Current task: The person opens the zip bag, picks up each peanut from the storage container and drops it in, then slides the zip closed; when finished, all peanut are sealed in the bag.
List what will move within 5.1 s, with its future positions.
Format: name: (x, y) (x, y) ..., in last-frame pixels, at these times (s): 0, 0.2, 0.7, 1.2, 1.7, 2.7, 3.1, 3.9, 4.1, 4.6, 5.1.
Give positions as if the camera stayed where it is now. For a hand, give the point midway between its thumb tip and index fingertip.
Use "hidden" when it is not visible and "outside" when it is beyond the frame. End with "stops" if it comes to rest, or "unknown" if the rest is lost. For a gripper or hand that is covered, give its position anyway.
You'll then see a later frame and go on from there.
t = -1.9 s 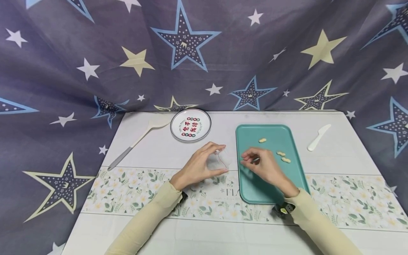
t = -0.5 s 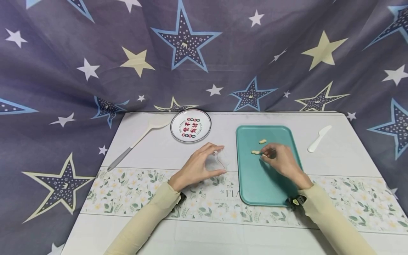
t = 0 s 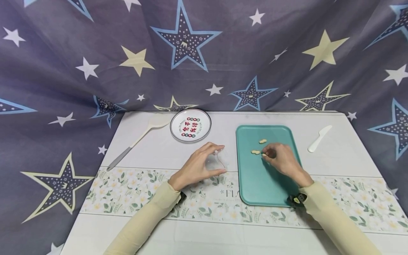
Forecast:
peanut in shell: (265, 156) (265, 156) (264, 156) (259, 156) (252, 155) (232, 158) (229, 159) (228, 161) hidden hidden hidden
right hand: (259, 154) (259, 155) (259, 156) (255, 157) (246, 156) (227, 160) (224, 160) (225, 162) (227, 161) (233, 160) (241, 161)

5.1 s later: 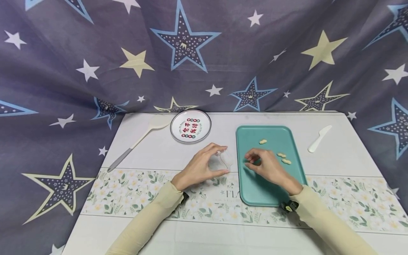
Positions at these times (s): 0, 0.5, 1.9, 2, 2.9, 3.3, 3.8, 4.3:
peanut in shell: hidden hidden (254, 153) (254, 153) (247, 154) (240, 155) (233, 157) (228, 160)
right hand: (241, 161) (248, 156) (248, 153) (248, 153) (241, 154) (235, 156) (228, 158) (223, 161)

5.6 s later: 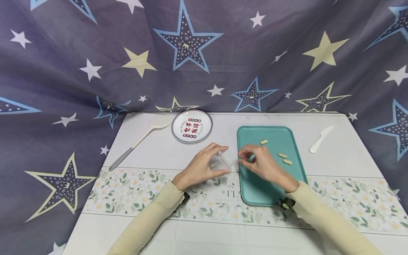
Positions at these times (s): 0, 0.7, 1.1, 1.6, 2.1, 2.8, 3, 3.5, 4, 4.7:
peanut in shell: (264, 142) (264, 142) (264, 142) (264, 142) (265, 142) (266, 143) (265, 144) (263, 145) (257, 150) (247, 152)
right hand: (234, 158) (246, 155) (250, 149) (256, 142) (258, 141) (260, 144) (260, 144) (257, 145) (251, 150) (241, 152)

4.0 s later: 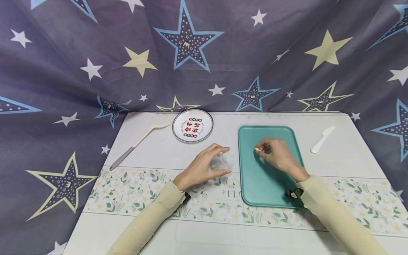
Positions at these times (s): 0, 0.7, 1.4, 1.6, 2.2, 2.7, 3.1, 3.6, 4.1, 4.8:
peanut in shell: (258, 149) (248, 152) (236, 156) (233, 159) (230, 160) hidden hidden hidden hidden hidden
right hand: (252, 150) (242, 152) (231, 157) (228, 160) (225, 161) (227, 161) (232, 160) (245, 161) (260, 163) (280, 159)

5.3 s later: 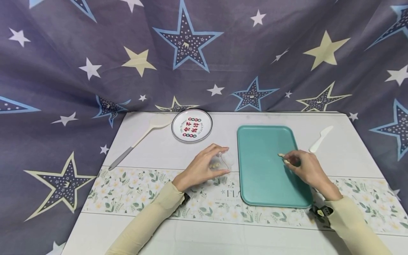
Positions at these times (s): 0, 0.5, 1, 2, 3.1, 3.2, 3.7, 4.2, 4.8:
peanut in shell: (287, 162) (286, 163) (280, 163) (245, 161) (229, 161) (229, 161) hidden hidden hidden
right hand: (281, 161) (280, 162) (275, 161) (239, 161) (224, 161) (224, 161) (231, 159) (246, 160) (265, 156)

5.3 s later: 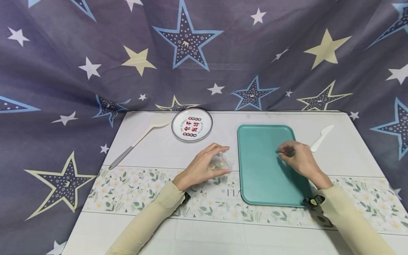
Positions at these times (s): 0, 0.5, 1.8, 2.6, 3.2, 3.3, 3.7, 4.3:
peanut in shell: (282, 154) (282, 154) (272, 154) (247, 157) (232, 160) (230, 160) (229, 161) hidden
right hand: (275, 151) (277, 153) (266, 154) (242, 157) (229, 161) stops

